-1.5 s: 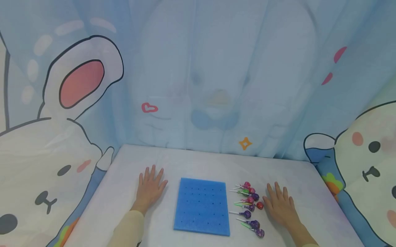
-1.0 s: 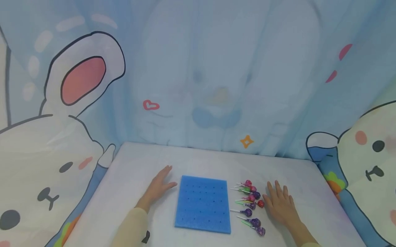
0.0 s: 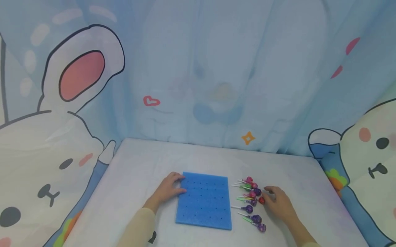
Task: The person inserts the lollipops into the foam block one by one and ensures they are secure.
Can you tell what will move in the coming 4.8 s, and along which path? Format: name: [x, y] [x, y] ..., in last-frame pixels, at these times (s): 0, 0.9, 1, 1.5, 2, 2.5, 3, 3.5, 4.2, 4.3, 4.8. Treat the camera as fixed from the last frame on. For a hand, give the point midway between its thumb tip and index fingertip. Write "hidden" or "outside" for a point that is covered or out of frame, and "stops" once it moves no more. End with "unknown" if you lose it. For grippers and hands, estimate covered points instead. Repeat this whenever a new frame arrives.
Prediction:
red lollipop: [262, 200] [262, 198] [263, 196] [253, 181] [230, 173] [210, 170] [201, 173] [200, 174] [196, 175] stops
right hand: [272, 189] [270, 195] [270, 193] [262, 179] [239, 170] [220, 168] [211, 170] [210, 171] [206, 172] stops

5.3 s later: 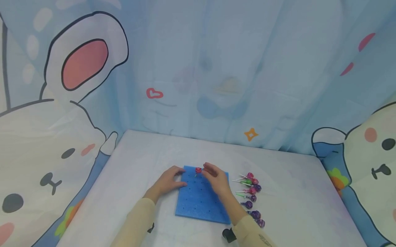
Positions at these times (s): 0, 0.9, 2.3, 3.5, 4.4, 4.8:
purple lollipop: [258, 187] [258, 187] [258, 187] [259, 183] [255, 175] [243, 170]
right hand: [215, 165] [246, 168] [274, 180] [269, 181] [265, 172] [253, 167]

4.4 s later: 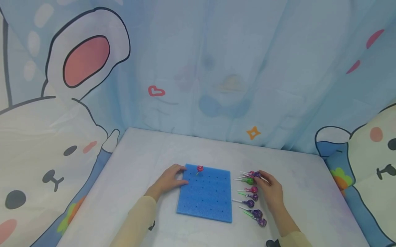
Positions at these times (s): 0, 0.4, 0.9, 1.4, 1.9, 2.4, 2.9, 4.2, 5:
purple lollipop: [257, 174] [245, 169] [228, 167] [215, 168] [211, 168] [207, 166] stops
right hand: [267, 171] [255, 166] [238, 165] [226, 165] [222, 165] [217, 164] [216, 166] [229, 166] [258, 167]

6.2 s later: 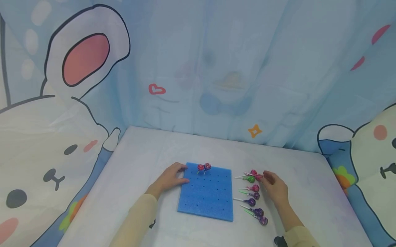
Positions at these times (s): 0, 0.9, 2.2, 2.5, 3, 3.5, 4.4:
pink lollipop: [259, 178] [259, 177] [259, 170] [255, 167] [241, 164] [226, 164] [216, 166]
right hand: [272, 172] [269, 174] [269, 168] [265, 165] [251, 162] [237, 162] [227, 163]

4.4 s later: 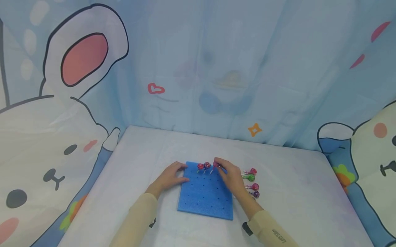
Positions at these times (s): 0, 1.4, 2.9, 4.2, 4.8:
right hand: [226, 162] [223, 165] [264, 167] [265, 182] [264, 182]

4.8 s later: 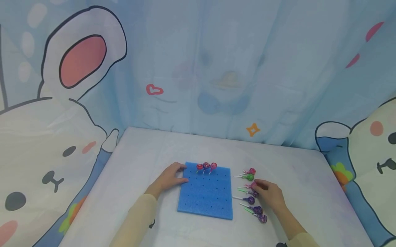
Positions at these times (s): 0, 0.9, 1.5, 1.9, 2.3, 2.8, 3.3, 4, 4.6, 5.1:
pink lollipop: [254, 185] [256, 175] [247, 168] [238, 165] [229, 165] [225, 166] [222, 167] stops
right hand: [263, 181] [265, 172] [256, 165] [247, 162] [239, 162] [234, 164] [232, 164] [231, 166] [232, 164] [242, 164]

